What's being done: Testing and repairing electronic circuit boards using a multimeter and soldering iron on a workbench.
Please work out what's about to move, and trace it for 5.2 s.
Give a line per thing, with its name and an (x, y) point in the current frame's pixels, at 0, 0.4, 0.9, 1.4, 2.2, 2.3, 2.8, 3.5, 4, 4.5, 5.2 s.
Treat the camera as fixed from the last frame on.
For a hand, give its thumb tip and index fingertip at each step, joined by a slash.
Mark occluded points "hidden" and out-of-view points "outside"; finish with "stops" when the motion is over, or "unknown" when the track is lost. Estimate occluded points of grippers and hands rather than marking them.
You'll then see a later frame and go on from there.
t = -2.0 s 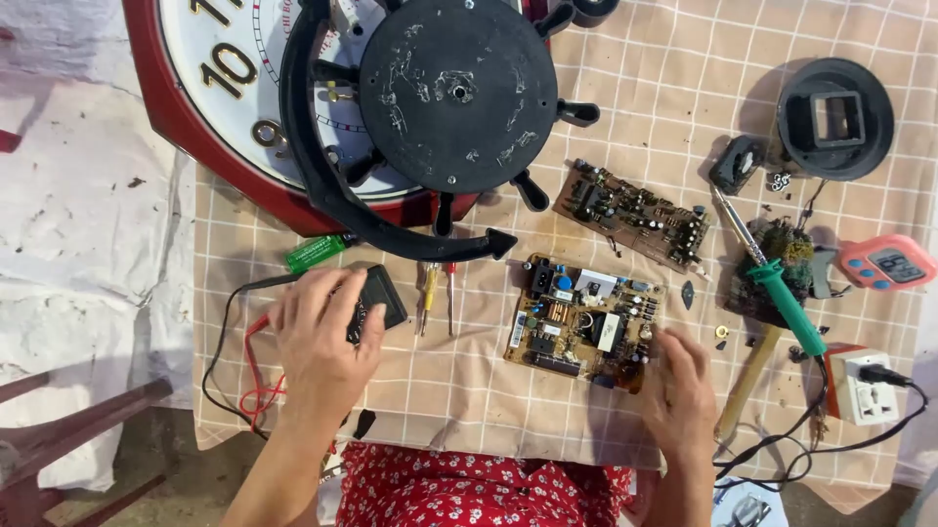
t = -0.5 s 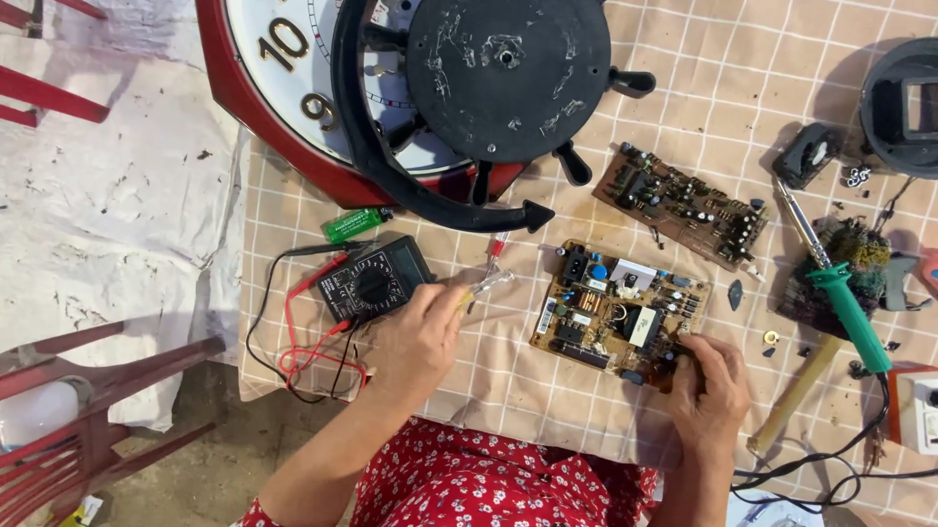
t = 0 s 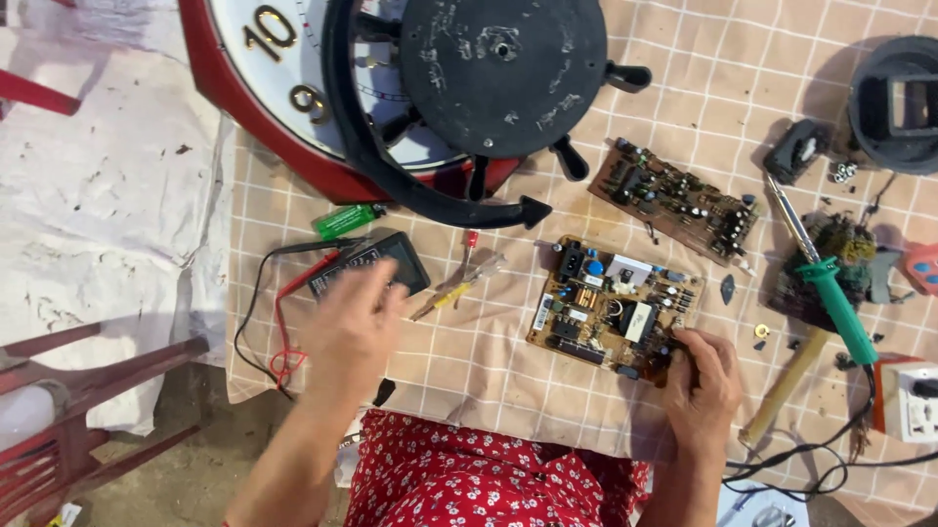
black digital multimeter: (372, 275) (371, 283) (396, 287) (405, 280) (417, 274) (417, 275) (407, 287) stops
black multimeter probe: (322, 244) (322, 244) (322, 244) (322, 244) (322, 244) (322, 244) (319, 248) (493, 451) (604, 447) (559, 326) (534, 270)
red multimeter probe: (309, 274) (309, 274) (309, 274) (309, 274) (309, 274) (309, 274) (318, 261) (511, 502) (633, 475) (803, 399) (749, 339)
left hand: (398, 284)/(392, 262) (385, 319)/(347, 248) (392, 305)/(349, 254) (402, 289)/(397, 275) (401, 284)/(409, 276) (401, 285)/(408, 275) (313, 275)/(311, 248) (476, 489)/(491, 418) (603, 489)/(634, 463) (520, 336)/(564, 310) (536, 279)/(540, 271)
right hand: (685, 353)/(679, 330) (682, 351)/(679, 329) (683, 354)/(680, 330) (685, 350)/(683, 332) (457, 329)/(440, 290) (457, 330)/(440, 290) (509, 360)/(487, 333) outside (603, 472)/(614, 457) (833, 435)/(789, 386) (766, 366)/(772, 363)

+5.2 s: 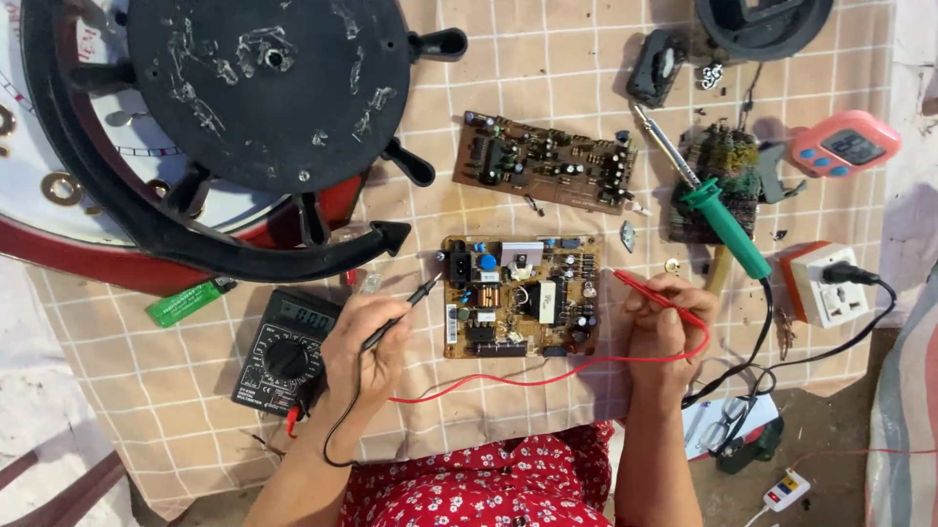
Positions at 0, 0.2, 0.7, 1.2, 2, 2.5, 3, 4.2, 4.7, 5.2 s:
black multimeter probe: (400, 310) (406, 301) (423, 306) (421, 303) (407, 306) (414, 305) (418, 304) (408, 323) (411, 321) (419, 318)
left hand: (405, 320)/(412, 304) (414, 311)/(417, 295) (435, 309)/(437, 293) (436, 300)/(437, 291) (426, 293)/(429, 285) (426, 302)/(429, 287) (432, 299)/(434, 286) (428, 313)/(431, 305) (434, 311)/(436, 306) (439, 308)/(440, 302)
right hand: (672, 315)/(678, 307) (689, 309)/(694, 304) (674, 302)/(668, 301) (676, 303)/(662, 299) (672, 305)/(663, 301) stops

